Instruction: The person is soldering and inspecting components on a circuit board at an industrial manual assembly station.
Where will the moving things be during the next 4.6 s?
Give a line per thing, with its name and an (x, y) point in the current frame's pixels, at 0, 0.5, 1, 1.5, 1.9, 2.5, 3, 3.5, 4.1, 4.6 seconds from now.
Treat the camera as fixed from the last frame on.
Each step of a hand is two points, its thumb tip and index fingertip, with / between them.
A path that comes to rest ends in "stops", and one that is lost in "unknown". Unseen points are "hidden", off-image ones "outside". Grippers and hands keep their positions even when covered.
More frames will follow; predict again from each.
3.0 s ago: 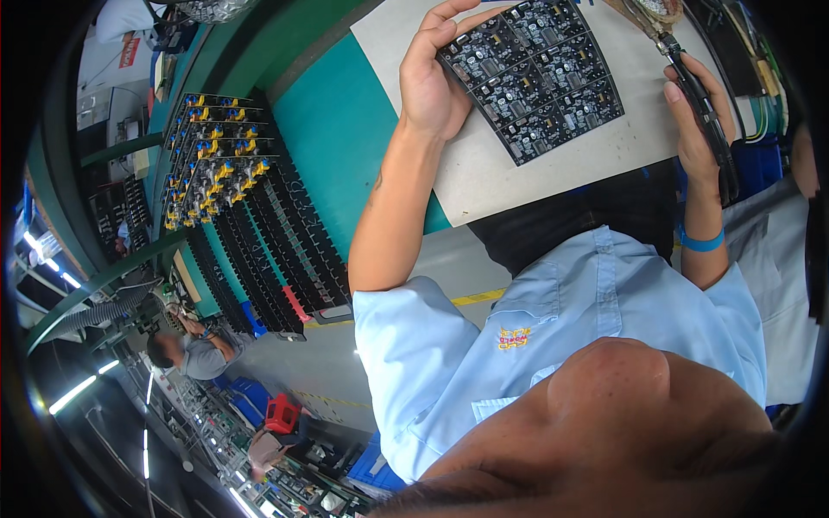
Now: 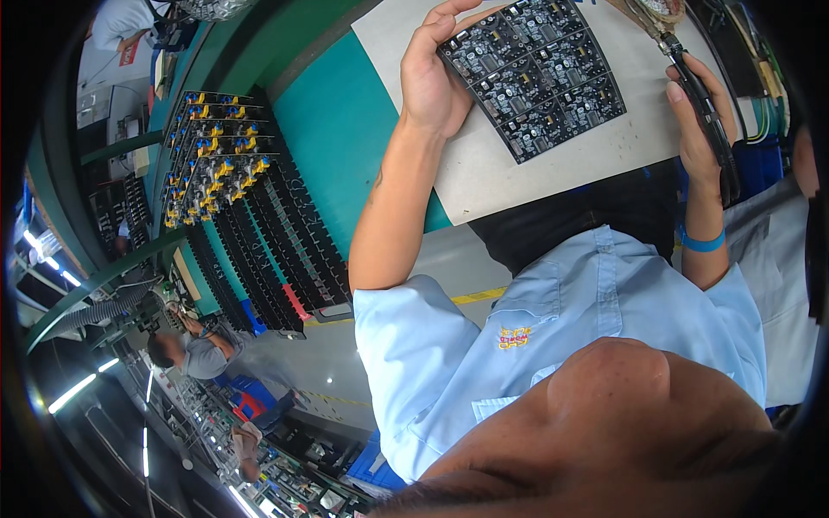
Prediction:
left hand: (448, 20)/outside (448, 19)/outside (451, 22)/outside (455, 37)/(477, 3) (457, 81)/(483, 10) (459, 104)/(475, 10) (464, 105)/(472, 4) (471, 111)/outside (471, 121)/(478, 1) (479, 120)/outside

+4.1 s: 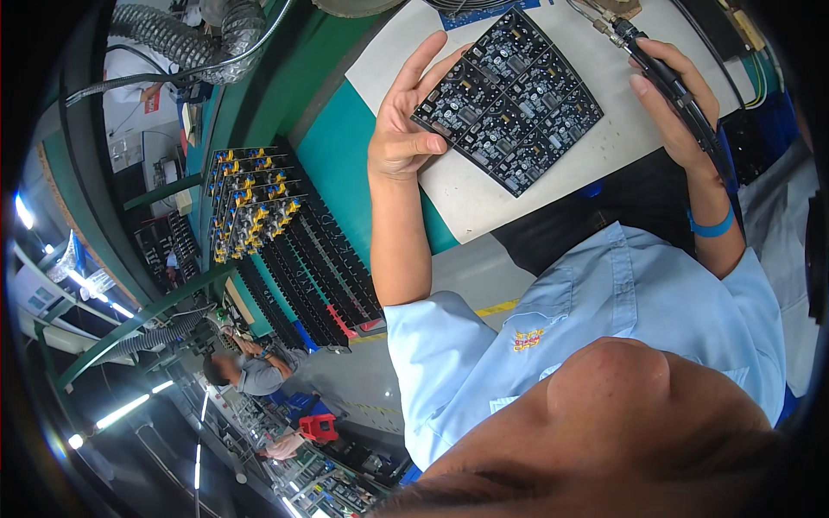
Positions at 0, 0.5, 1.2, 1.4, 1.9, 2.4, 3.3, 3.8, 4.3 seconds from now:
black circuit board panel with yellow components: (509, 102) (512, 103) (464, 127) (335, 234) (243, 276) (243, 250) stops
black soldering iron with solder feed tube: (668, 80) (668, 79) (670, 69) (683, 71) (673, 65) (670, 64) hidden hidden hidden
left hand: (448, 156)/(440, 36) (452, 155)/(443, 32) (440, 174)/(390, 56) (340, 279)/(250, 260) (232, 272)/(214, 304) (235, 241)/(221, 273) stops
right hand: (637, 83)/(638, 40) (641, 81)/(642, 40) (639, 62)/(639, 29) stops

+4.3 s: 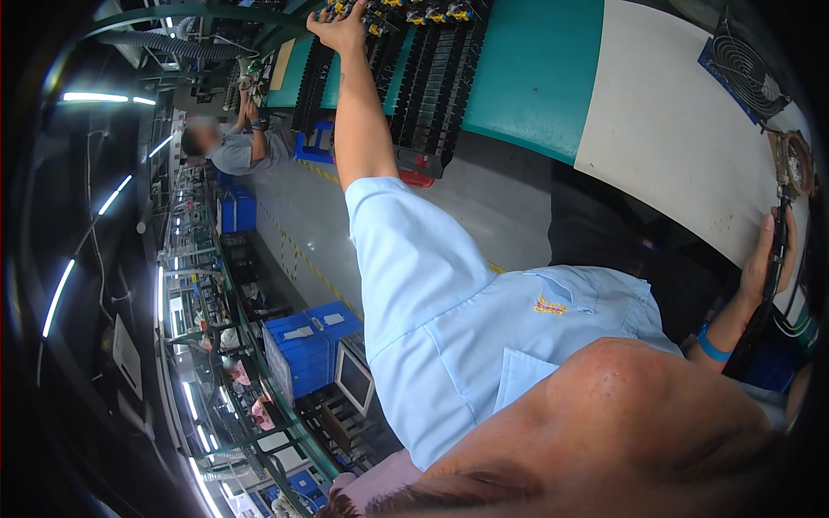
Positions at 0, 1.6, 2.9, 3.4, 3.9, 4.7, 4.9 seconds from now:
left hand: outside/(315, 13) (377, 10)/(335, 5) (374, 9)/(333, 7) (363, 19)/(326, 19) (365, 17)/(327, 17) (326, 27)/(317, 39) (316, 25)/(336, 45)

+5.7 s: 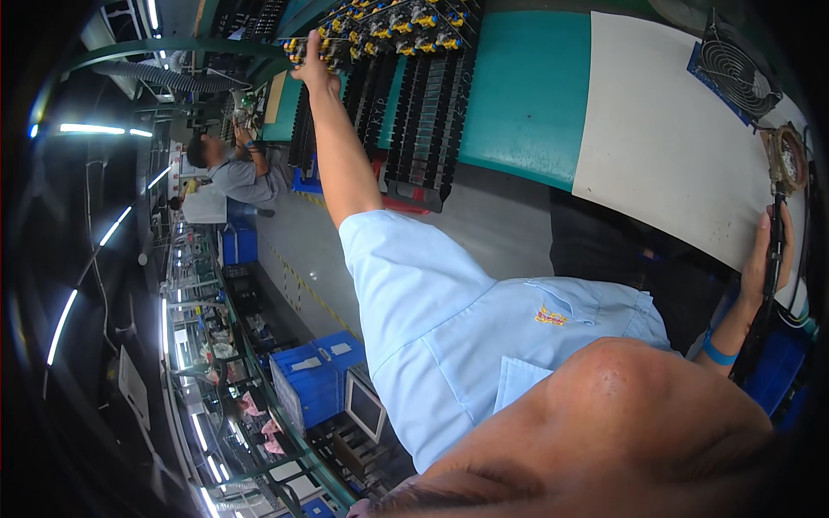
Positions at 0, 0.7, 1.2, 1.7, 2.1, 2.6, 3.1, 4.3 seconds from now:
black circuit board panel with yellow components: (319, 52) (340, 52) (340, 53) (342, 53) (342, 52) (345, 46) (366, 52) (366, 52)
black soldering iron with solder feed tube: (776, 236) (776, 232) (777, 229) (776, 231) (774, 231) (772, 240) (766, 236) (768, 211)
left hand: (311, 38)/(314, 45) (370, 50)/(306, 63) (368, 54)/(310, 59) (366, 59)/(313, 56) (366, 52)/(314, 56) (354, 56)/(310, 57) (380, 12)/(340, 9) (453, 13)/(380, 17)

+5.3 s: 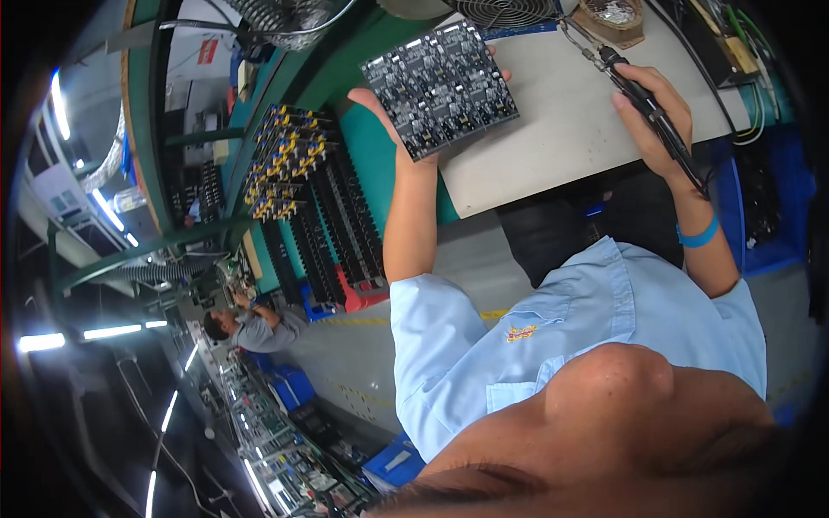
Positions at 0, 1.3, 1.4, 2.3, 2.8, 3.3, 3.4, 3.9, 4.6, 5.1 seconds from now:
black circuit board panel with yellow components: (440, 88) (527, 166) (527, 164) (503, 146) (490, 137) (497, 142) (499, 143) (504, 149) (529, 153) (547, 155)
black soldering iron with solder feed tube: (642, 101) (648, 120) (648, 118) (639, 114) (638, 113) (633, 108) (634, 108) (633, 108) (635, 108) (637, 113)
left hand: (344, 103)/(449, 34) (533, 230)/(519, 180) (531, 230)/(515, 181) (489, 175)/(417, 167) (480, 155)/(404, 144) (490, 168)/(424, 149) (494, 169)/(430, 150) (505, 177)/(448, 159) (528, 189)/(497, 170) (550, 185)/(520, 159)
right hand: (620, 97)/(617, 68) (625, 108)/(625, 83) (625, 107)/(624, 83) (616, 111)/(612, 81) (616, 113)/(611, 84) (614, 116)/(610, 85) (614, 115)/(610, 85) (615, 114)/(610, 85) (616, 115)/(611, 86) (620, 113)/(617, 82)

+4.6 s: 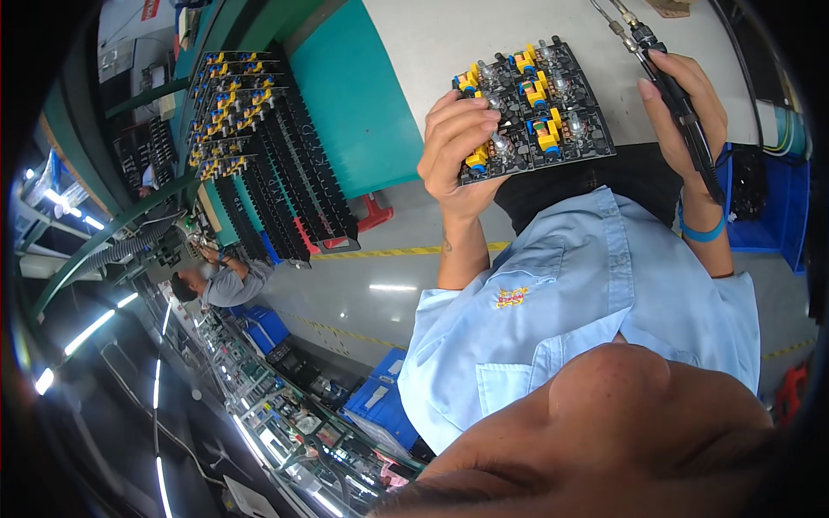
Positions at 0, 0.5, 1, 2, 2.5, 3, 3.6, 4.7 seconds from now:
black circuit board panel with yellow components: (534, 111) (557, 118) (562, 119) (570, 124) (580, 127) (586, 118) (525, 49) (504, 59)
black soldering iron with solder feed tube: (671, 88) (670, 93) (671, 94) (696, 111) (699, 116) (712, 92) (701, 90) (687, 98)
left hand: (526, 152)/(493, 130) (554, 152)/(526, 122) (559, 150)/(542, 117) (581, 151)/(579, 155) (593, 153)/(592, 150) (577, 140)/(582, 127) (489, 11)/(484, 8) outside/(463, 0)
right hand: (644, 87)/(650, 56) (648, 85)/(655, 53) (647, 84)/(654, 53) (650, 125)/(675, 66) (661, 116)/(676, 73) (693, 104)/(692, 52) (670, 80)/(686, 48) (660, 91)/(669, 50)

